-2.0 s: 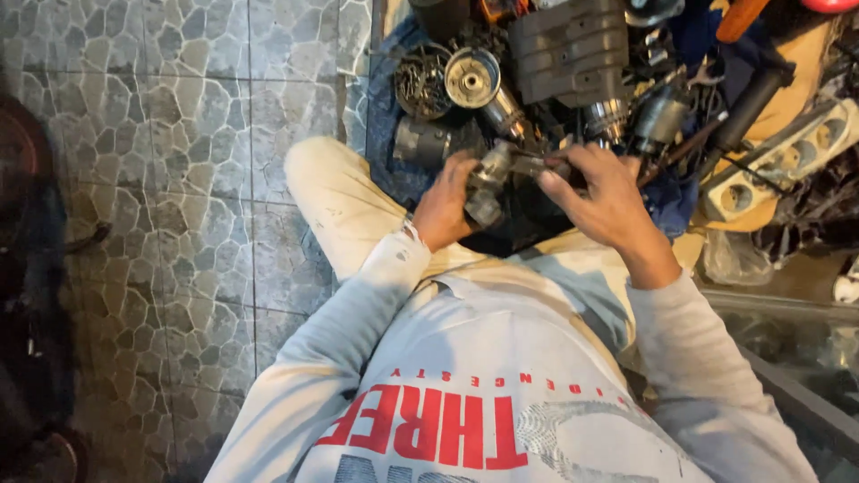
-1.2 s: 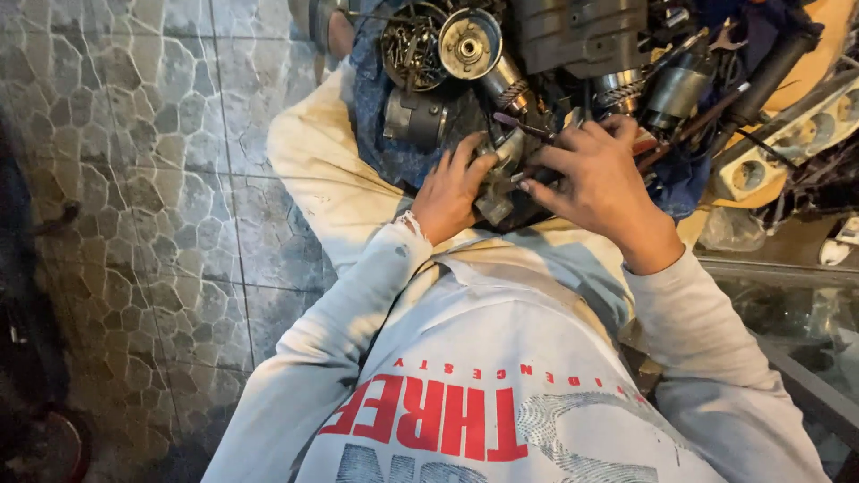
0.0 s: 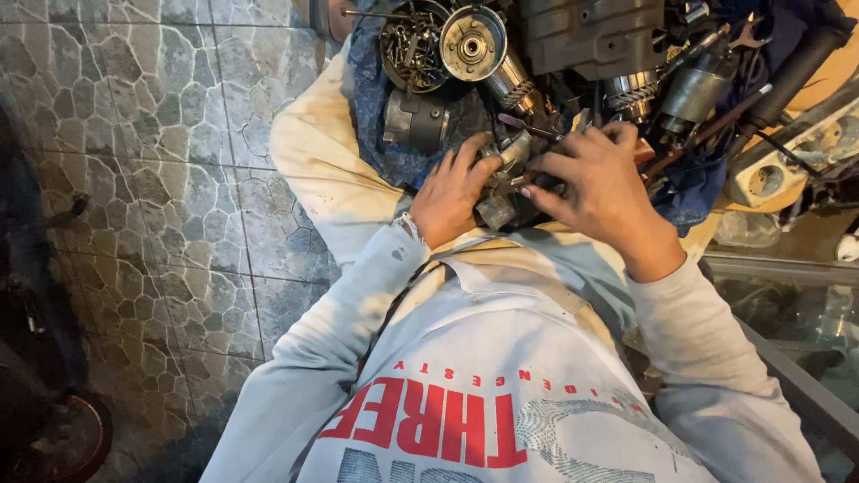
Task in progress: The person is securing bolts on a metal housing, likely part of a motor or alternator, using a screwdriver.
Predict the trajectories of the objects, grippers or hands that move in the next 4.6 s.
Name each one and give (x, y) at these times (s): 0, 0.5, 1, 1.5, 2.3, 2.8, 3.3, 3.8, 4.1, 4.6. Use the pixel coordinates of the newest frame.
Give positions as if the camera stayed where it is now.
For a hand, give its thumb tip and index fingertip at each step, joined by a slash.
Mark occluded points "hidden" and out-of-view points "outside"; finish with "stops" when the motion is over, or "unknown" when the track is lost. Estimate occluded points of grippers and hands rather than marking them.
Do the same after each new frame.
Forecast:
gray metal starter motor housing: (502, 181) (501, 178) (505, 179) (525, 176) (518, 174) (519, 168) (516, 155) (523, 162) stops
red-handled hand tool: (588, 165) (587, 169) (589, 169) (611, 173) (612, 176) (614, 175) (616, 190) (650, 175) (671, 164) (675, 156)
left hand: (493, 208)/(496, 161) (488, 202)/(491, 159) (481, 204)/(495, 160) (490, 205)/(522, 152) (492, 204)/(514, 144) (500, 202)/(513, 138) (506, 196)/(498, 128) (507, 203)/(509, 136) (514, 199)/(513, 133) (504, 205)/(516, 139)
right hand: (524, 193)/(536, 173) (528, 195)/(538, 173) (531, 194)/(541, 170) (555, 193)/(566, 171) (555, 196)/(564, 175) (551, 195)/(564, 175) (548, 190)/(566, 170) (576, 181)/(598, 171) (588, 165)/(607, 157) (592, 155)/(608, 151)

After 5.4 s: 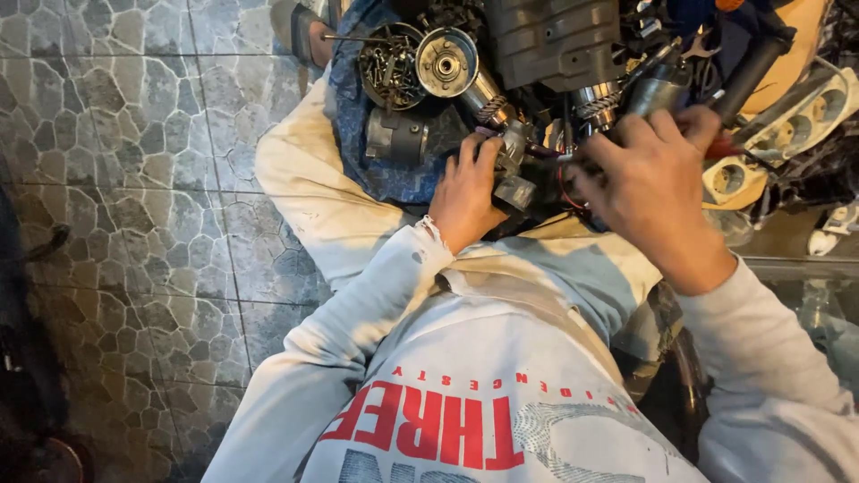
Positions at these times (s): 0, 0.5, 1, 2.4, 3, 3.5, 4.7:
red-handled hand tool: (651, 152) (646, 159) (626, 176) stops
right hand: (576, 164)/(594, 147) (571, 167)/(593, 159) (557, 191)/(569, 175) (557, 180)/(572, 176) (553, 183)/(573, 183) (560, 174)/(573, 173) (548, 177)/(572, 173)

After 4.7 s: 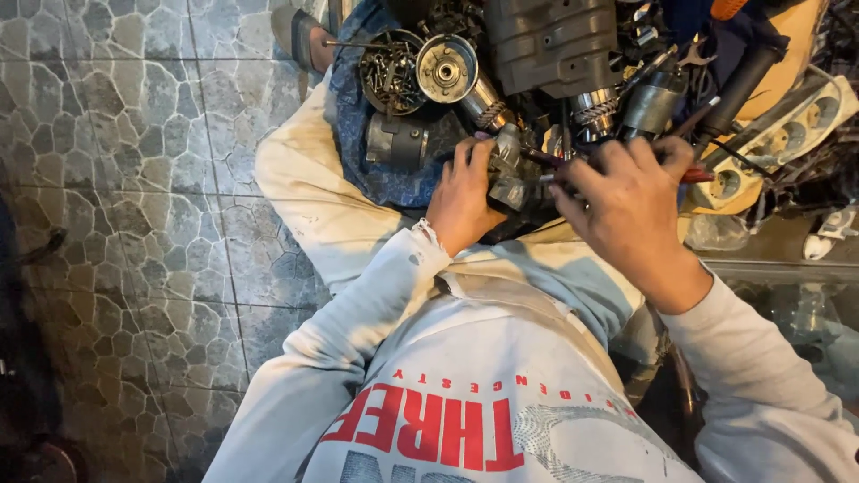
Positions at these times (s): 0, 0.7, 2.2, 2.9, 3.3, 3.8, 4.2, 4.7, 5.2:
gray metal starter motor housing: (507, 169) (506, 167) (470, 166) stops
red-handled hand tool: (628, 177) (598, 193) (568, 186) (559, 186) (564, 178) (553, 183) (561, 178) (557, 188) (569, 174)
left hand: (500, 215)/(491, 148) (500, 209)/(486, 145) (492, 201)/(446, 158) (489, 197)/(450, 151) (490, 196)/(449, 153) (490, 199)/(449, 152) stops
right hand: (546, 180)/(570, 176) (534, 197)/(553, 185) (516, 190)/(535, 178) (505, 191)/(522, 177) (513, 181)/(529, 169) (507, 184)/(523, 175) (511, 184)/(528, 170) (512, 189)/(528, 176) (519, 178)/(537, 165)

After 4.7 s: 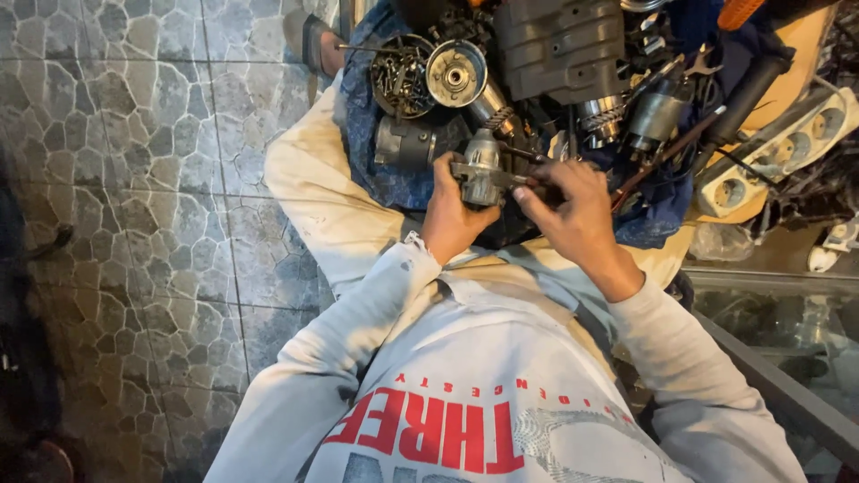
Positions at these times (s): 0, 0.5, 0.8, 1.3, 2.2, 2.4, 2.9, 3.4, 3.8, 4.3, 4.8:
red-handled hand tool: (561, 193) (573, 180) (571, 188) (573, 190) (570, 187) (568, 188) (570, 186) (573, 186) (572, 187) (572, 187) (585, 194)

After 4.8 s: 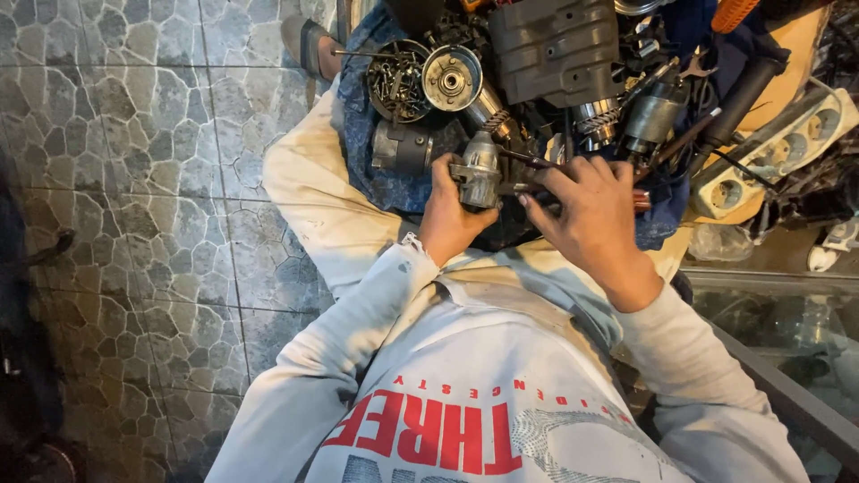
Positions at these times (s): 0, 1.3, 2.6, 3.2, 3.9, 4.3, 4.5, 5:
gray metal starter motor housing: (479, 172) (485, 173) (492, 177) stops
red-handled hand tool: (582, 195) (565, 224) (621, 183) (633, 191) stops
left hand: (494, 206)/(457, 157) (498, 209)/(460, 158) (496, 217)/(473, 158) (481, 214)/(475, 157) (477, 211)/(474, 157) (488, 214)/(475, 157) stops
right hand: (523, 198)/(538, 183) (572, 207)/(544, 157) (537, 192)/(543, 195) (545, 189)/(550, 189) stops

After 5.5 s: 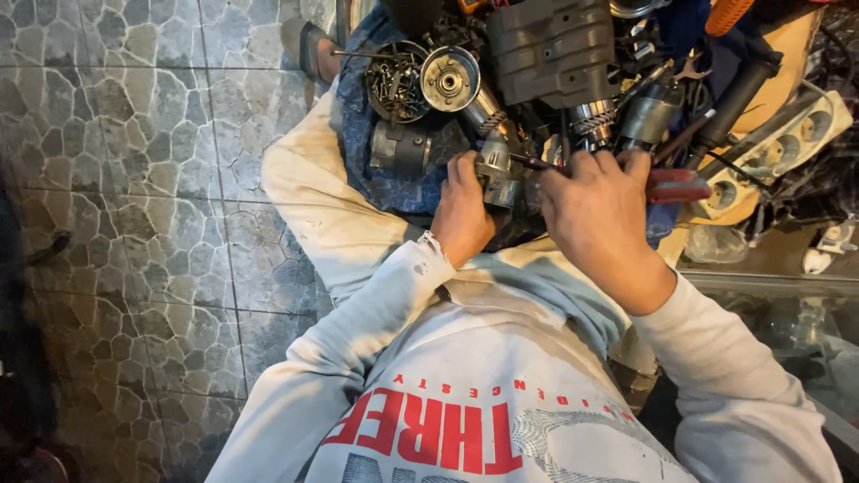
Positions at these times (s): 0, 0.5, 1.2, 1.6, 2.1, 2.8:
red-handled hand tool: (632, 188) (628, 186) (625, 192) (628, 183) (666, 58) (674, 51)
right hand: (546, 184)/(550, 185) (545, 187)/(548, 183) (544, 194)/(548, 191) (549, 197)/(552, 184) (605, 80)/(608, 32) (548, 197)/(557, 187)

